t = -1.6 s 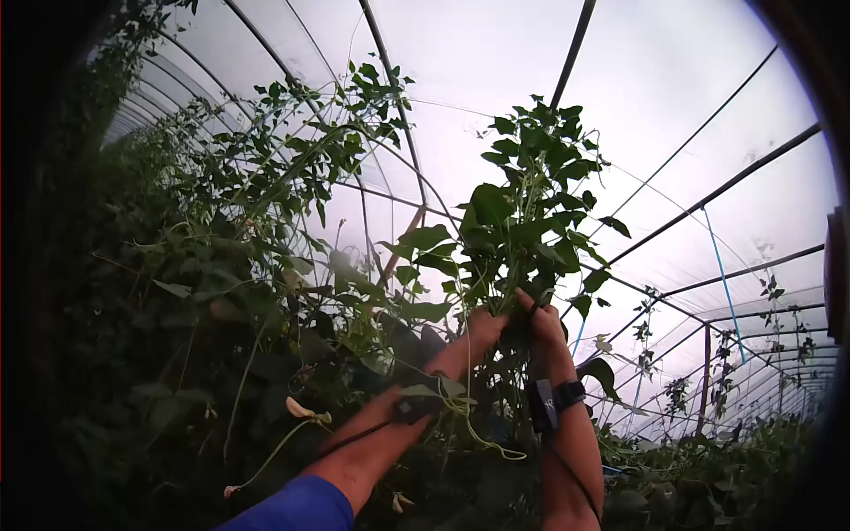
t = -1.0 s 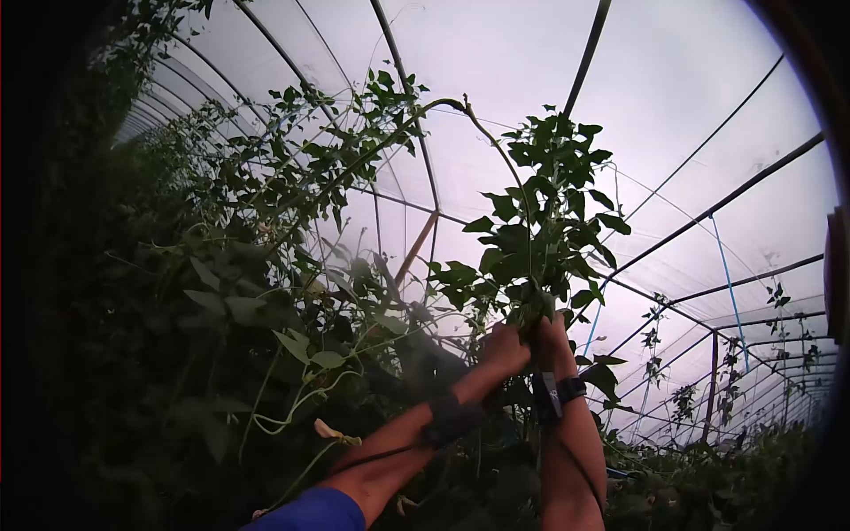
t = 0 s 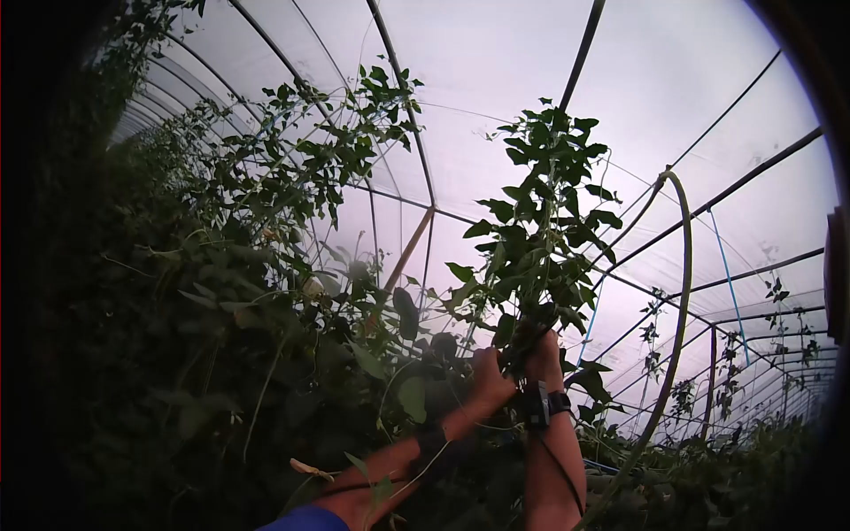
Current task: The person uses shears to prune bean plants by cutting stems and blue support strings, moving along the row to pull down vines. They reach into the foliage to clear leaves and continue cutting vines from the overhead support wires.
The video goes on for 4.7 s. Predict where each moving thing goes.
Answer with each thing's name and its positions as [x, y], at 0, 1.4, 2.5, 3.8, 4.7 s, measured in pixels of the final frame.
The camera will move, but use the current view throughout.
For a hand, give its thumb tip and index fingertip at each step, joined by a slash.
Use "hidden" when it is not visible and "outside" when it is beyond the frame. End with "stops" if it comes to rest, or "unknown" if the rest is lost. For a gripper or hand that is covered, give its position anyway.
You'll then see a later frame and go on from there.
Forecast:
dark pruning shears: [529, 340] [538, 347] [535, 356] hidden hidden
leafy bean vine bunch: [539, 246] [564, 235] [557, 235] [538, 246] [530, 230]
left hand: [510, 371]/[499, 356] [547, 315]/[538, 313] [531, 309]/[534, 314] [508, 367]/[509, 349] [502, 360]/[515, 335]
right hand: [534, 317]/[527, 323] [531, 334]/[536, 335] [514, 355]/[531, 347] [513, 387]/[529, 366] [539, 308]/[533, 309]

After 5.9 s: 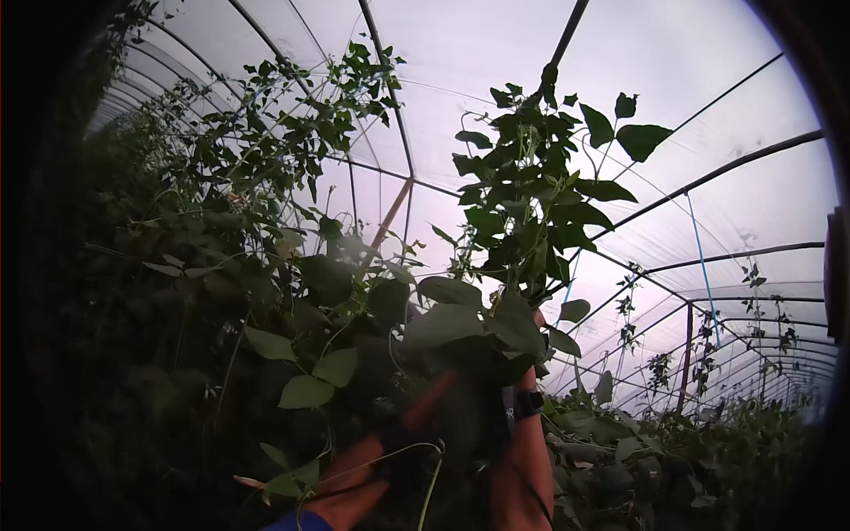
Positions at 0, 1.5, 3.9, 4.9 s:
leafy bean vine bunch: [531, 219] [503, 243] hidden [493, 194]
left hand: [462, 419]/[473, 392] [413, 417]/[405, 420] unknown
right hand: [497, 339]/[497, 335] [426, 528]/[422, 516] unknown

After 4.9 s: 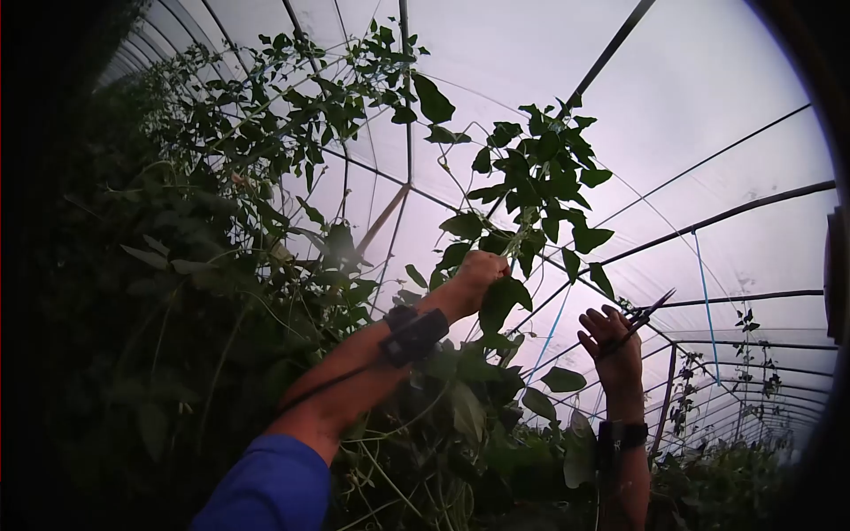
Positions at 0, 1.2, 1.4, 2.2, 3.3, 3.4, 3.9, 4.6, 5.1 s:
dark pruning shears: [636, 321] [546, 272] [557, 272] [603, 270] [553, 288] [555, 289] [556, 307] [553, 327] [550, 278]
leafy bean vine bunch: [531, 199] [561, 199] [563, 205] [575, 208] [559, 205] [559, 207] [558, 218] [550, 222] [542, 213]
left hand: [509, 279]/[505, 278] [518, 307]/[514, 320] [517, 322]/[510, 334] [568, 237]/[573, 232] [558, 259]/[552, 264] [560, 253]/[553, 263] [551, 280]/[547, 287] [532, 275]/[537, 284] [528, 274]/[533, 282]
right hand: [619, 314]/[606, 312] [543, 260]/[544, 259] [537, 276]/[534, 276] [587, 277]/[586, 289] [544, 300]/[542, 296] [547, 302]/[545, 295] [546, 319]/[546, 313] [544, 328]/[543, 320] [531, 281]/[527, 277]

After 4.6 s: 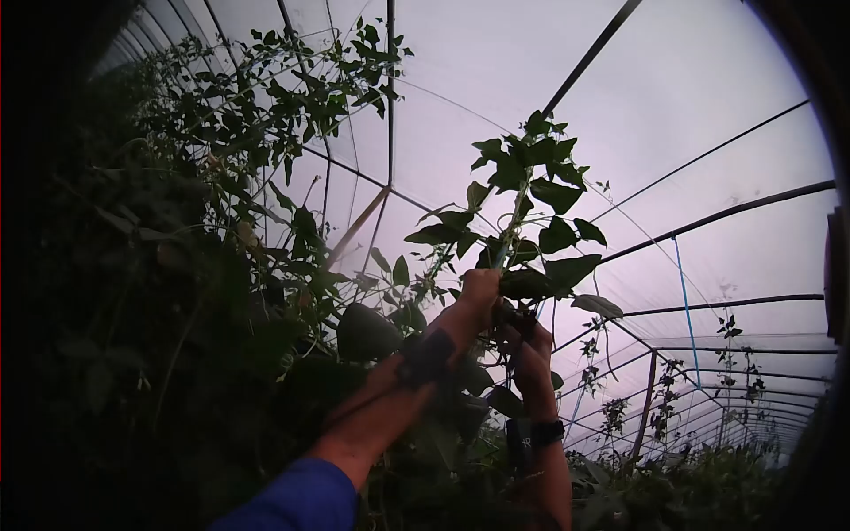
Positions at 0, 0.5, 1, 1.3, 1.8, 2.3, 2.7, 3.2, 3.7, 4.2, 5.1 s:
dark pruning shears: [521, 323] [519, 273] [524, 279] [527, 283] [531, 289] [536, 321] [528, 332] [524, 387] [507, 376] [516, 361] [491, 374]
leafy bean vine bunch: [519, 216] [511, 206] [513, 203] [516, 201] [534, 202] [539, 216] [536, 229] [536, 243] [515, 250] [510, 253] [494, 249]
left hand: [500, 270]/[505, 279] [495, 268]/[501, 276] [497, 290]/[496, 302] [494, 292]/[489, 303] [511, 314]/[495, 317] [492, 349]/[480, 346] [481, 362]/[476, 354] [468, 423]/[457, 414] [470, 401]/[457, 402] [484, 282]/[488, 281] [486, 267]/[488, 269]
right hand: [511, 323]/[511, 316] [500, 276]/[495, 272] [494, 278]/[496, 270] [506, 268]/[498, 270] [523, 272]/[523, 281] [515, 311]/[513, 316] [500, 327]/[500, 332] [499, 367]/[500, 364] [487, 362]/[486, 372] [505, 368]/[503, 376] [471, 376]/[473, 377]

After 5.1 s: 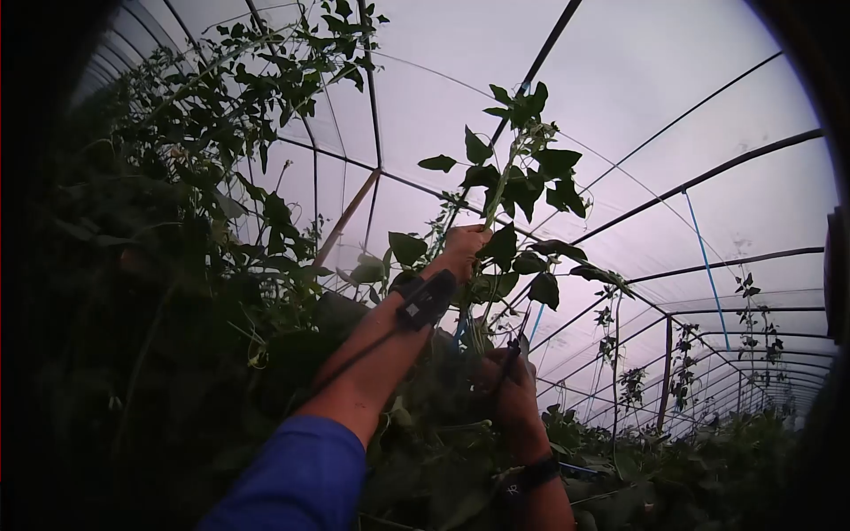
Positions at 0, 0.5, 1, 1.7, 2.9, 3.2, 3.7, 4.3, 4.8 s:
dark pruning shears: [511, 357] [499, 294] [506, 274] [515, 247] [515, 269] [516, 284] [513, 302] [538, 215] [542, 205]
leafy bean vine bunch: [499, 206] [496, 174] [504, 175] [510, 166] [506, 170] [503, 171] [511, 170] stops
left hand: [491, 231]/[494, 233] [473, 204]/[465, 202] [476, 213]/[473, 214] [487, 209]/[481, 213] [483, 217]/[484, 213] [475, 218]/[469, 207] [490, 219]/[484, 230] [498, 227]/[485, 234] [498, 240]/[488, 239]
right hand: [488, 362]/[490, 363] [493, 277]/[493, 280] [473, 271]/[481, 277] [481, 240]/[474, 245] [482, 265]/[479, 264] [480, 277]/[480, 275] [486, 284]/[485, 282] [507, 218]/[509, 223] [511, 217]/[511, 222]

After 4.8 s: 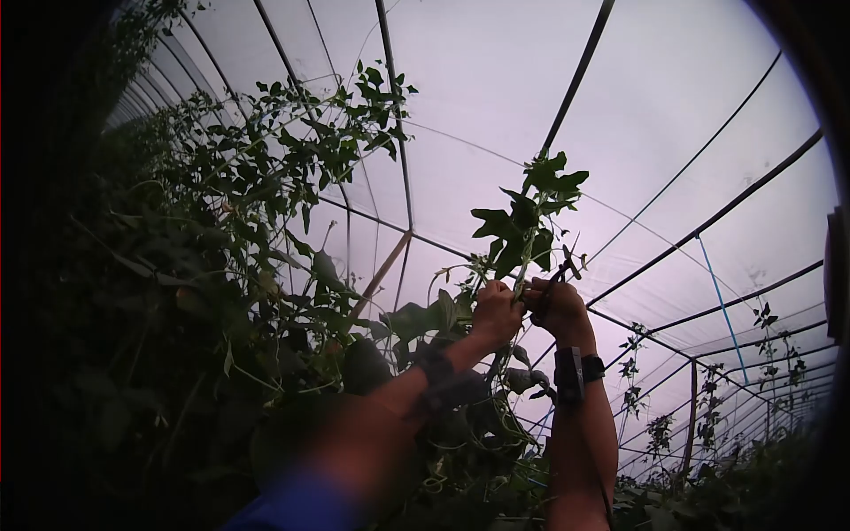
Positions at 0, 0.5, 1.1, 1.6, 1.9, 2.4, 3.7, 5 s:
dark pruning shears: [559, 273] [542, 298] [556, 298] [554, 299] [551, 296] [552, 340] [552, 431] [589, 476]
leafy bean vine bunch: [529, 239] [532, 239] [541, 239] [539, 236] [538, 238] [543, 263] [582, 279] [536, 323]
left hand: [521, 306]/[513, 305] [517, 329]/[514, 313] [534, 284]/[525, 282] [526, 275]/[524, 280] [532, 279]/[531, 285] [527, 308]/[525, 326] [523, 352]/[523, 374] [495, 419]/[501, 446]
right hand: [532, 286]/[532, 289] [539, 287]/[538, 293] [538, 294]/[540, 301] [536, 289]/[528, 296] [535, 290]/[528, 287] [537, 321]/[529, 328] [516, 426]/[521, 408] [566, 485]/[561, 514]

